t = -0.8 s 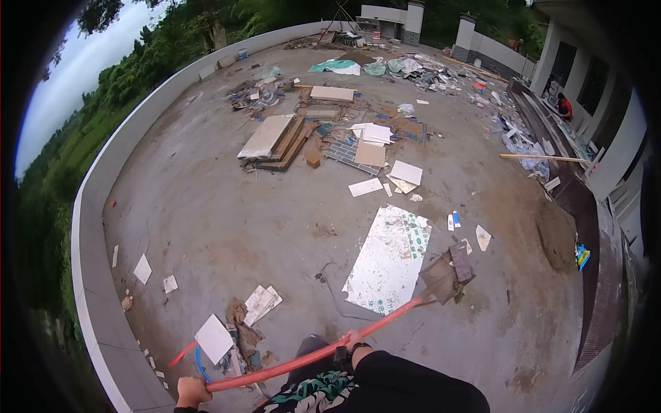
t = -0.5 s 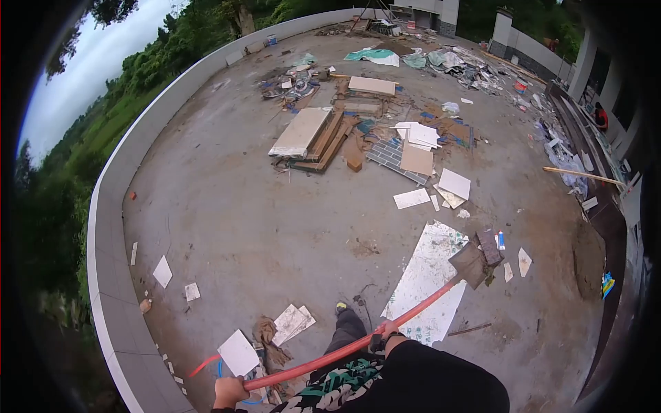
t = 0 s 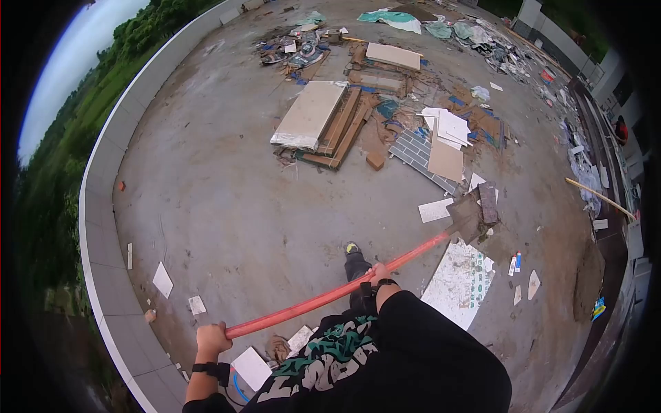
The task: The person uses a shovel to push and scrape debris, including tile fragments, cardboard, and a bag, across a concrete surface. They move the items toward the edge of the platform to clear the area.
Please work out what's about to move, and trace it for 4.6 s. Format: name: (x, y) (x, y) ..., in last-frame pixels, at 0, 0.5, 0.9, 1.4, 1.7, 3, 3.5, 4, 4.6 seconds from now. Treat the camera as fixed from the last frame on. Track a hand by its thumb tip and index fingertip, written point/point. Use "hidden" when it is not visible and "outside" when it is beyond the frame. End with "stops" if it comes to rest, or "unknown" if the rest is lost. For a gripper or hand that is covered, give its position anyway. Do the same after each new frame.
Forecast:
shovel with red handle: (356, 285) (277, 175) (230, 122) (227, 59) (228, 36) hidden (169, 53) (177, 40) (181, 46)
dark brown tile fragment: (487, 203) (336, 71) (273, 38) (239, 20) (228, 15) (207, 29) hidden hidden hidden
left hand: (224, 341)/(221, 335) (176, 231)/(176, 230) (151, 174)/(150, 174) unknown
right hand: (372, 267)/(374, 269) (305, 173)/(305, 173) (250, 126)/(251, 126) unknown

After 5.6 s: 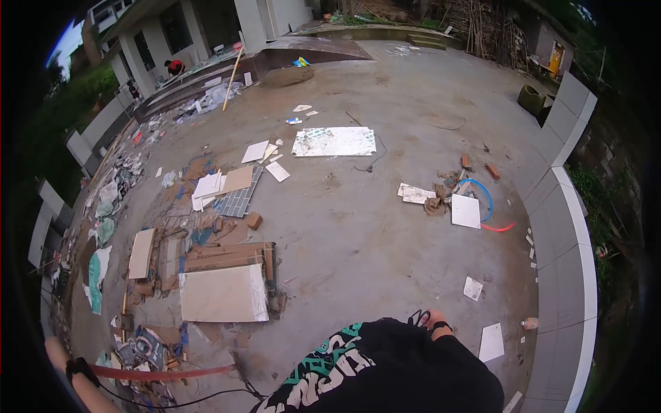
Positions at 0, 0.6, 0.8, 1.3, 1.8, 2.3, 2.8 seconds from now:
shovel with red handle: (160, 376) (146, 378) (146, 379) (144, 382) (145, 380) (142, 381) (132, 391)
right hand: (427, 310)/(425, 313) (425, 312)/(426, 315) (438, 293)/(437, 293) (433, 303)/(431, 305) (419, 304)/(417, 308) (411, 310)/(408, 312) (388, 324)/(389, 321)

